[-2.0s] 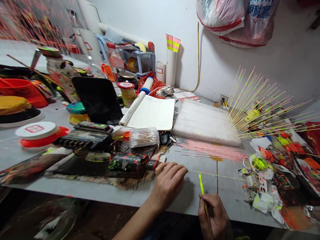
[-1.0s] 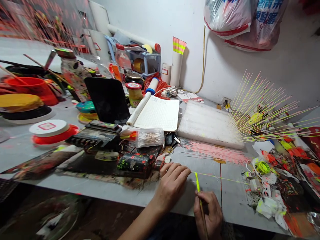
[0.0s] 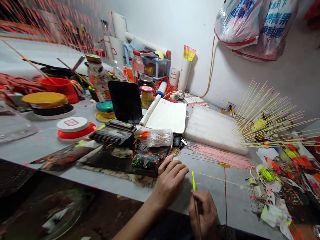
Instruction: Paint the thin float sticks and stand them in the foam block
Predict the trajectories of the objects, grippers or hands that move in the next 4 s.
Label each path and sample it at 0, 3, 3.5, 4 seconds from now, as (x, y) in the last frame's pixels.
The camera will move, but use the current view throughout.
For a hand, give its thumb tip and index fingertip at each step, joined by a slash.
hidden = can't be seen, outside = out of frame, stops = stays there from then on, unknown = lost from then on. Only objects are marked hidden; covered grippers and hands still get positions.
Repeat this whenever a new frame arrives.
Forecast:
paintbrush with neon yellow tip: (197, 207) (247, 220) (302, 225) (289, 182)
left hand: (183, 172)/(189, 172) (226, 143)/(224, 142) (202, 155)/(205, 150) (203, 146)/(201, 150)
right hand: (196, 199)/(192, 196) (243, 219)/(247, 208) (283, 204)/(285, 204) (276, 171)/(271, 174)

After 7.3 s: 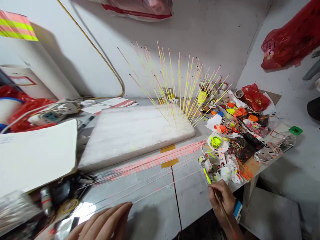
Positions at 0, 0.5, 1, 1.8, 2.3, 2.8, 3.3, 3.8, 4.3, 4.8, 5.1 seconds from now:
paintbrush with neon yellow tip: (219, 201) (221, 200) (212, 207) (211, 204) (204, 211) (201, 212) (203, 210) (191, 218) (194, 216) (181, 226) (177, 226)
right hand: (211, 189)/(209, 188) (214, 187)/(212, 186) (206, 195)/(204, 195) (205, 194)/(203, 193) (199, 200)/(197, 202) (196, 200)/(193, 202) (198, 201)/(195, 201) (186, 208)/(182, 210) (189, 206)/(186, 208) (179, 217)/(174, 219) (174, 217)/(170, 218)

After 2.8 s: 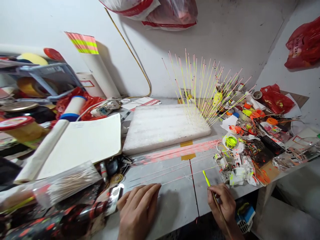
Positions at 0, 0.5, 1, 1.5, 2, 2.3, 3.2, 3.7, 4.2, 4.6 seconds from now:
paintbrush with neon yellow tip: (216, 202) (218, 201) (207, 205) (210, 204) (200, 210) (196, 209) (190, 213) (187, 213) (190, 211) (179, 219)
left hand: (155, 190)/(160, 186) (155, 191)/(160, 186) (154, 190)/(160, 187) (154, 191)/(161, 188) (152, 191)/(159, 189) (153, 192)/(160, 189) (153, 194)/(160, 189) (151, 194)/(160, 190) stops
right hand: (211, 191)/(209, 192) (213, 192)/(211, 192) (203, 196)/(200, 197) (205, 195)/(203, 196) (197, 202)/(194, 203) (193, 201)/(190, 201) (188, 207)/(184, 207) (184, 206)/(181, 206) (186, 208)/(184, 208) (175, 211)/(171, 211)

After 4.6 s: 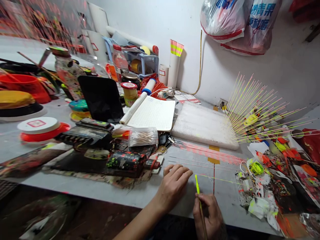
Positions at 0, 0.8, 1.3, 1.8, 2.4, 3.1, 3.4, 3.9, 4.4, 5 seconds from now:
paintbrush with neon yellow tip: (201, 208) (203, 206) (193, 209) (190, 206) (190, 207) (177, 206) (181, 205) (183, 207) (191, 211) (205, 218)
thin float stick: (207, 177) (207, 177) (196, 175) (193, 175) (194, 176) (184, 175) (185, 175) (186, 174) (192, 174) (245, 152)
left hand: (186, 174)/(193, 175) (186, 174)/(193, 175) (173, 173)/(181, 172) (174, 173)/(181, 173) (173, 173)/(180, 172) (166, 172)/(173, 171) (166, 172)/(174, 171) (165, 171)/(173, 171) (166, 171)/(173, 170) (178, 158)/(179, 159)
right hand: (198, 200)/(197, 198) (199, 200)/(199, 198) (191, 204)/(188, 202) (188, 199)/(185, 196) (189, 203)/(185, 201) (178, 197)/(174, 194) (180, 198)/(177, 194) (183, 203)/(179, 200) (189, 204)/(186, 201) (205, 211)/(202, 211)

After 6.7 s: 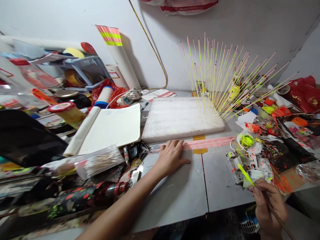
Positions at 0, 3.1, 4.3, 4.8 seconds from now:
paintbrush with neon yellow tip: (267, 203) (292, 193) (248, 197) (250, 197)
left hand: (188, 160)/(185, 144) (165, 180)/(171, 178) unknown
right hand: (254, 191)/(255, 188) (274, 178)/(272, 174) (241, 186)/(239, 185) (243, 185)/(241, 183)

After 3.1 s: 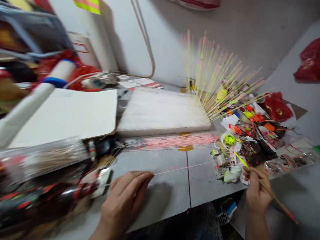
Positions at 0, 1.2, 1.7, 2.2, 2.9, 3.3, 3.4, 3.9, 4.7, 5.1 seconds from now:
paintbrush with neon yellow tip: (262, 185) (228, 192) (230, 192) (222, 195) (219, 194) (218, 196) (214, 197) (211, 196) (203, 199) (203, 198)
thin float stick: (167, 172) hidden hidden (172, 168) (172, 169) (171, 170) (171, 170) (173, 170) stops
right hand: (251, 174)/(249, 171) (223, 182)/(221, 181) (225, 181)/(223, 180) (217, 185)/(216, 185) (215, 184)/(213, 183) (214, 187)/(212, 187) (210, 188)/(209, 188) (206, 187)/(205, 186) (199, 191)/(197, 191) (199, 190)/(197, 190)

